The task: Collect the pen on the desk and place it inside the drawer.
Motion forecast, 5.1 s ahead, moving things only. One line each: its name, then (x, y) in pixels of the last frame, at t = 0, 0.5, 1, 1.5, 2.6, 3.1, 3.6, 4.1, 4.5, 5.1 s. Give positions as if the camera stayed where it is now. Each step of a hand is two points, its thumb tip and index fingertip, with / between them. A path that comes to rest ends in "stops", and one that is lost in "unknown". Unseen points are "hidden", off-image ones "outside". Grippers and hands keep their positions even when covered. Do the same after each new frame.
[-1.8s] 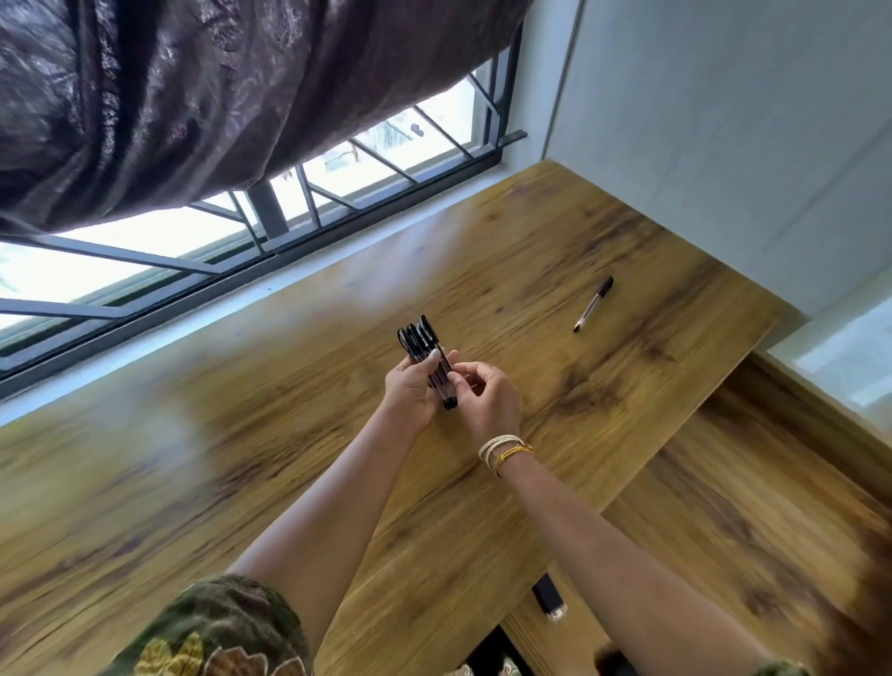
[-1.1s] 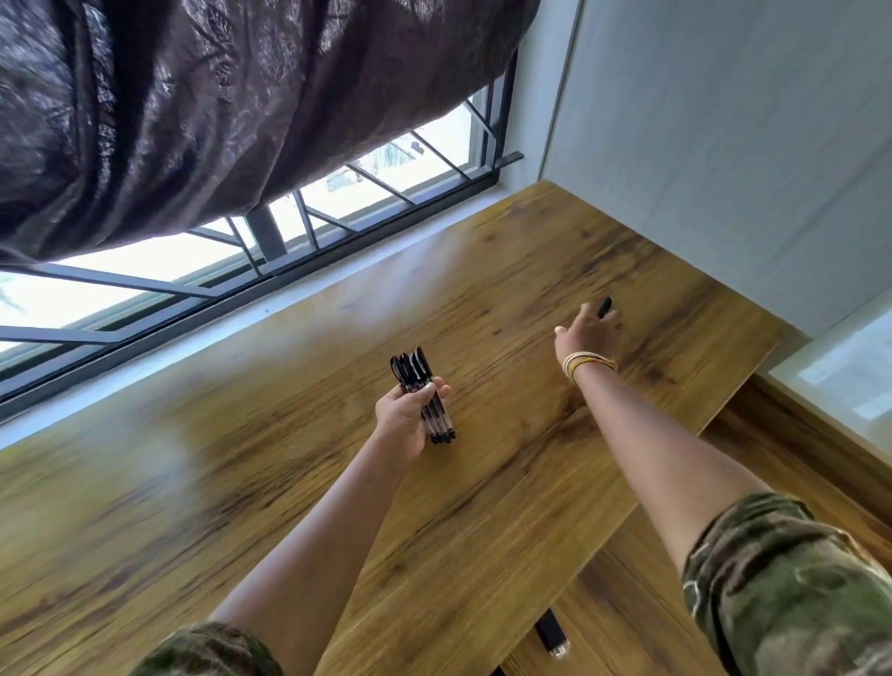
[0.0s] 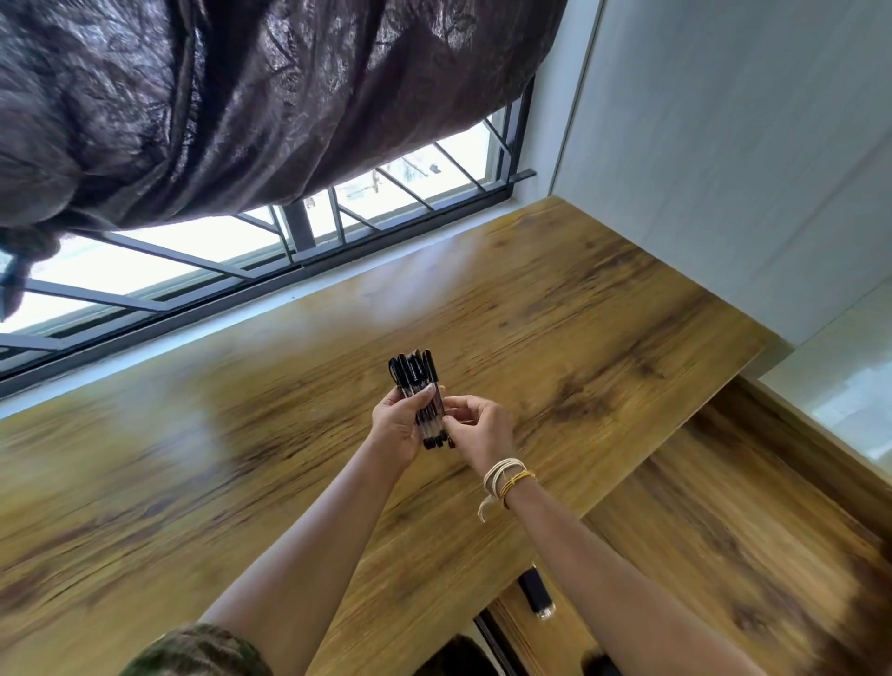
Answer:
bunch of black pens: (420, 399) (400, 425) (364, 474) (289, 566) (309, 503) (304, 491) (321, 585) (358, 620) (498, 642) outside
left hand: (437, 395)/(431, 387) (412, 422)/(413, 410) (378, 472)/(380, 452) (289, 522)/(306, 493) (347, 498)/(319, 519) (324, 463)/(308, 500) (322, 544)/(345, 544) (359, 570)/(369, 569) (502, 597)/(506, 586) (714, 654)/(706, 627)
right hand: (443, 420)/(441, 405) (417, 445)/(417, 429) (349, 513)/(359, 513) (285, 606)/(280, 612) (293, 527)/(296, 517) (293, 532)/(297, 520) (266, 601)/(301, 623) (343, 661)/(333, 652) outside outside

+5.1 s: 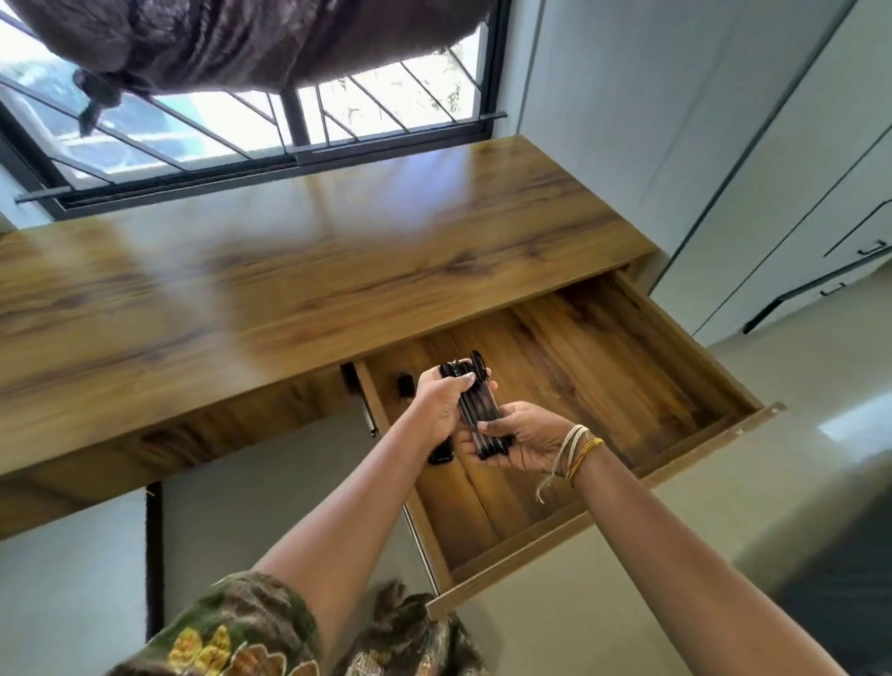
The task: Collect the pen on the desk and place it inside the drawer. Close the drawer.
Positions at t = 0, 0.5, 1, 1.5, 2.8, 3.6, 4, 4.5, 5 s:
bunch of black pens: (475, 407) (532, 362) (590, 334) (599, 318) (591, 311) (584, 314) stops
left hand: (475, 381)/(479, 371) (529, 340)/(528, 334) (585, 340)/(584, 343) (592, 332)/(592, 331) (591, 332)/(584, 324) (583, 340)/(580, 337) (580, 356)/(574, 355) (577, 436)/(567, 429) (605, 494)/(603, 500)
right hand: (477, 429)/(463, 429) (527, 392)/(516, 388) (586, 360)/(574, 358) (603, 342)/(588, 339) (602, 331)/(602, 329) (600, 343)/(602, 347) (607, 353)/(609, 358) (613, 447)/(611, 451) (639, 487)/(635, 479)

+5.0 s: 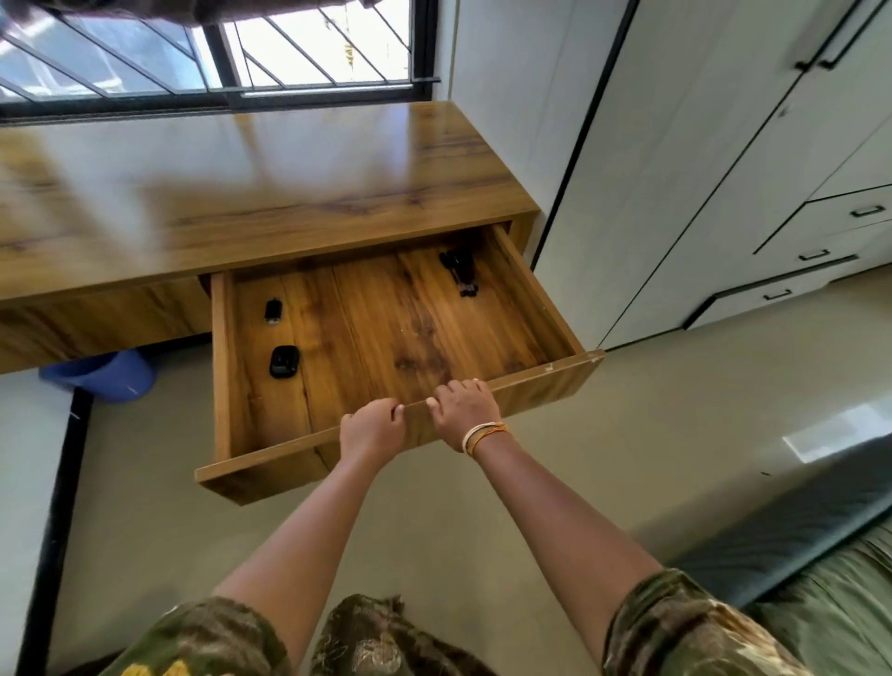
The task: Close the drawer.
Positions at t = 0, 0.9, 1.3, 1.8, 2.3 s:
wooden desk drawer: (383, 342) (383, 331) (373, 300) (371, 285) (369, 267)
left hand: (398, 401)/(402, 410) (391, 403)/(399, 411) (374, 347)/(385, 355) (351, 291)/(360, 297) (355, 246)/(354, 250)
right hand: (432, 399)/(441, 398) (439, 384)/(437, 385) (420, 334)/(415, 339) (399, 281)/(397, 290) (379, 239)/(384, 247)

